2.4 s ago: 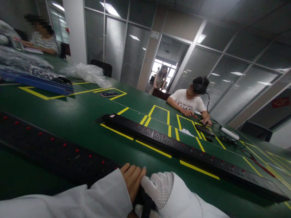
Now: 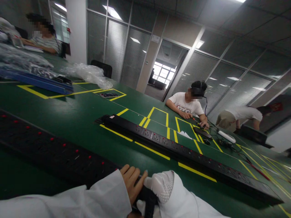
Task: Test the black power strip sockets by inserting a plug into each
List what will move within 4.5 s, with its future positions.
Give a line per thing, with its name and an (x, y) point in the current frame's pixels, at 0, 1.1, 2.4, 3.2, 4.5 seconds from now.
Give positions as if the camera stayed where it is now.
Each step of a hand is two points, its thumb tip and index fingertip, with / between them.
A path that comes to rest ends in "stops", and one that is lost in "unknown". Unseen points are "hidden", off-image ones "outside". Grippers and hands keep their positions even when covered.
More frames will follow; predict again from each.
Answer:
black plug with cord: (150, 196) (150, 197) (153, 191) (150, 199) (146, 204)
right hand: (144, 190)/(148, 184) (147, 188)/(148, 181) (141, 191)/(148, 181) (142, 204)/(148, 181) (142, 194)/(146, 180)

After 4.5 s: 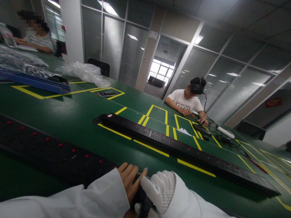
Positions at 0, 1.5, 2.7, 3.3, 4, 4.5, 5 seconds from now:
black plug with cord: (145, 200) hidden (166, 191) (159, 208) (160, 211) (158, 200) (159, 199)
left hand: (138, 172)/(148, 167) (143, 204)/(146, 170) (143, 203)/(145, 170) (144, 203)/(145, 170) (150, 183)/(156, 173) (150, 181)/(157, 174) (152, 182)/(156, 175)

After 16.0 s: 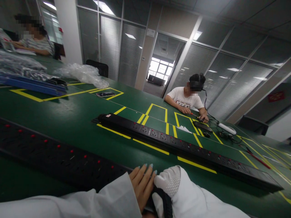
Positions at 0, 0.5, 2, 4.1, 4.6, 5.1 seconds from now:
black plug with cord: (162, 195) (163, 198) (163, 200) (159, 188) (181, 170) (181, 187)
left hand: (152, 183)/(156, 172) (153, 184)/(156, 174) (154, 185)/(157, 174) (150, 180)/(155, 175) (153, 198)/(156, 176) (145, 206)/(155, 176)
right hand: (153, 191)/(155, 180) (153, 192)/(155, 180) (153, 197)/(155, 183) (155, 186)/(157, 181) (171, 159)/(168, 165) (171, 177)/(170, 173)

